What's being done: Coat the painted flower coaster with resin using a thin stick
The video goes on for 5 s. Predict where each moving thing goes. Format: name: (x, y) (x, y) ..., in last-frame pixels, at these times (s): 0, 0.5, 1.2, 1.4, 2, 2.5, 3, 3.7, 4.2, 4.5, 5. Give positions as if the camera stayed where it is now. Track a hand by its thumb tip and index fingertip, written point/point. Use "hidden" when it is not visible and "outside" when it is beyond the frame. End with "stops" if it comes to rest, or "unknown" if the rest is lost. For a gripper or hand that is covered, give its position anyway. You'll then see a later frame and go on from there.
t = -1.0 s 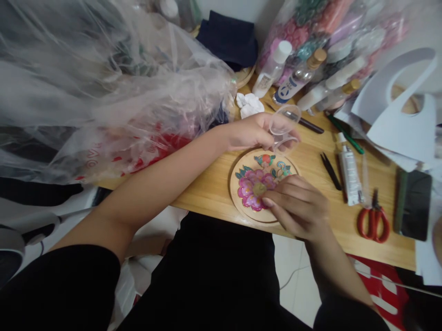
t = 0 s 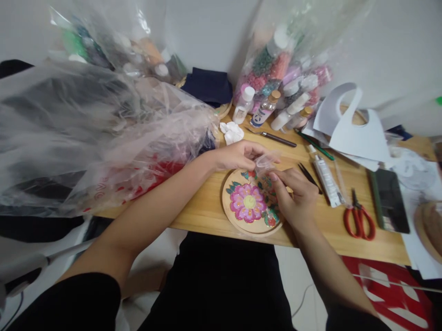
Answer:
small clear plastic cup: (264, 165) (260, 157) (262, 148) (262, 147) (262, 159) (266, 165) (267, 164) (263, 142) stops
thin wooden stick: (285, 176) (290, 190) (258, 245) (256, 244) (279, 178) (281, 174) (285, 171) (272, 209) (261, 240) (260, 238) (267, 239)
left hand: (254, 174)/(278, 164) (253, 169)/(275, 158) (256, 164)/(279, 155) (252, 165)/(278, 157) (256, 171)/(276, 161) (259, 177)/(277, 164) (257, 178)/(278, 163) (253, 165)/(274, 155) (258, 162)/(277, 153) (261, 162)/(277, 154) (257, 164)/(276, 153)
right hand: (270, 175)/(263, 177) (276, 187)/(270, 192) (247, 219)/(237, 218) (247, 220)/(237, 218) (278, 182)/(273, 181) (271, 176)/(265, 177) (272, 174)/(267, 184) (253, 213)/(247, 215) (248, 220)/(241, 219) stops

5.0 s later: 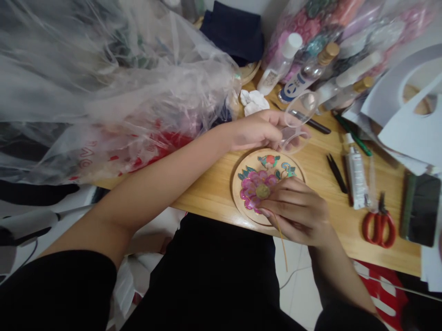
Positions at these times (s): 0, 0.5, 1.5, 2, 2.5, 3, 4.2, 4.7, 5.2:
small clear plastic cup: (298, 120) (289, 134) (286, 133) (290, 132) (287, 138) (292, 129) (288, 126) (292, 123) (291, 128)
thin wooden stick: (281, 237) (330, 163) (355, 202) (361, 183) (381, 130) (323, 143) (292, 211) (283, 219) (313, 173)
left hand: (281, 148)/(309, 137) (281, 150)/(305, 138) (281, 144)/(303, 125) (273, 146)/(298, 130) (277, 152)/(295, 135) (307, 145)/(301, 134) (283, 150)/(300, 135) (274, 146)/(301, 137) (286, 157)/(300, 133)
right hand: (260, 210)/(253, 210) (322, 167)/(309, 181) (365, 201)/(341, 201) (364, 178)/(339, 183) (425, 120)/(347, 139) (316, 143)/(307, 153) (282, 203)/(279, 209) (268, 204)/(260, 208) (311, 170)/(305, 182)

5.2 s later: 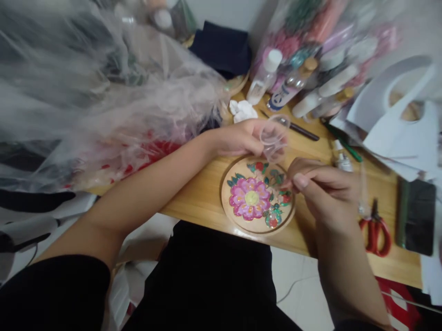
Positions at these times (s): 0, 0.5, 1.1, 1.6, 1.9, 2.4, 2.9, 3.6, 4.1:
small clear plastic cup: (275, 137) (277, 143) (282, 142) (282, 141) (273, 139) (269, 129) (272, 128) (273, 126) (272, 130)
thin wooden stick: (293, 180) (317, 148) (302, 152) (315, 146) (322, 146) (279, 212) (268, 234) (265, 232) (303, 168)
left hand: (271, 164)/(284, 141) (274, 167)/(283, 145) (273, 165)/(286, 144) (273, 165)/(286, 144) (271, 164)/(285, 144) (268, 158)/(285, 140) (265, 154)/(286, 142) (262, 152)/(287, 142) (271, 154)/(286, 141)
right hand: (291, 177)/(285, 189) (307, 149)/(293, 161) (291, 156)/(283, 166) (298, 149)/(286, 161) (312, 146)/(296, 159) (278, 211)/(273, 220) (254, 217)/(247, 217) (253, 216)/(245, 216) (292, 169)/(284, 180)

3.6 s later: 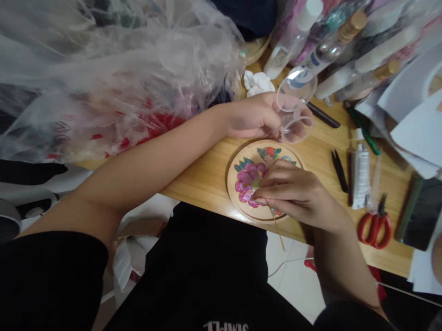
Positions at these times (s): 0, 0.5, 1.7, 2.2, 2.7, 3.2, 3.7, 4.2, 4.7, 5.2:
small clear plastic cup: (296, 104) (293, 109) (293, 127) (308, 124) (285, 123) (285, 120) (284, 123) (289, 120) (291, 120) (294, 120)
thin wooden stick: (274, 221) (329, 155) (333, 136) (306, 145) (323, 123) (334, 131) (312, 121) (331, 107) (322, 105) (318, 106)
left hand: (277, 136)/(310, 125) (288, 138)/(307, 124) (288, 152)/(300, 129) (327, 145)/(313, 124) (328, 105)/(301, 109) (308, 111)/(298, 111) (319, 101)/(299, 111) (319, 96)/(304, 110) (321, 112)/(301, 108) (319, 108)/(300, 109)
right hand: (262, 203)/(253, 203) (315, 155)/(303, 167) (329, 131)/(306, 131) (305, 123)/(296, 120) (310, 111)/(295, 109) (320, 109)/(296, 109) (306, 117)/(300, 129) (311, 100)/(313, 131) (318, 103)/(311, 124) (317, 103)/(305, 122)

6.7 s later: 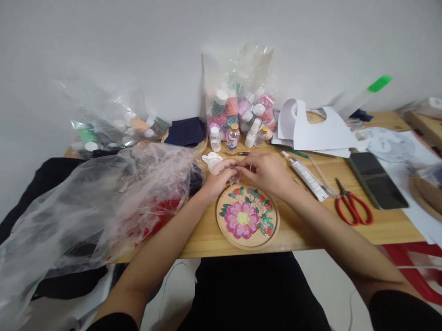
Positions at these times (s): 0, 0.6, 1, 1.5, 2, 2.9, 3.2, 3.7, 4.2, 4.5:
thin wooden stick: (242, 175) (249, 186) (259, 193) (260, 186) (248, 168) (240, 157) (239, 157) (235, 164) stops
left hand: (237, 171)/(240, 168) (235, 166)/(239, 168) (237, 161)/(240, 172) (241, 170)/(242, 174) (240, 174)/(240, 168) (238, 177)/(232, 160) (239, 176)/(234, 162) (230, 171)/(232, 166) (233, 173)/(233, 168) (233, 174)/(234, 168)
right hand: (238, 168)/(238, 172) (241, 175)/(235, 175) (242, 179)/(237, 177) (246, 178)/(238, 178) (242, 166)/(246, 174) (240, 159)/(242, 169) (241, 157)/(242, 165) (231, 166)/(235, 169) (232, 168)/(236, 170) (232, 164)/(239, 168)

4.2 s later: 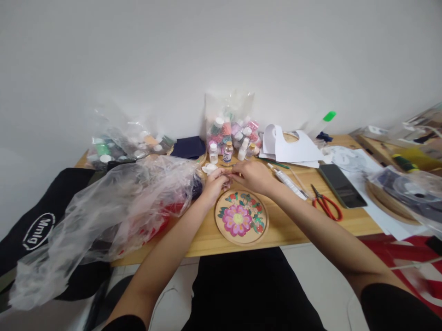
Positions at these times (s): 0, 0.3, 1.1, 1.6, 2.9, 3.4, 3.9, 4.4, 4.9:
right hand: (228, 175)/(231, 177) (228, 172)/(233, 176) (228, 171)/(235, 175) (226, 171)/(234, 176) (226, 173)/(237, 181) (237, 178)/(244, 183) (271, 194)/(273, 199) (265, 211)/(263, 212) (268, 211)/(265, 207)

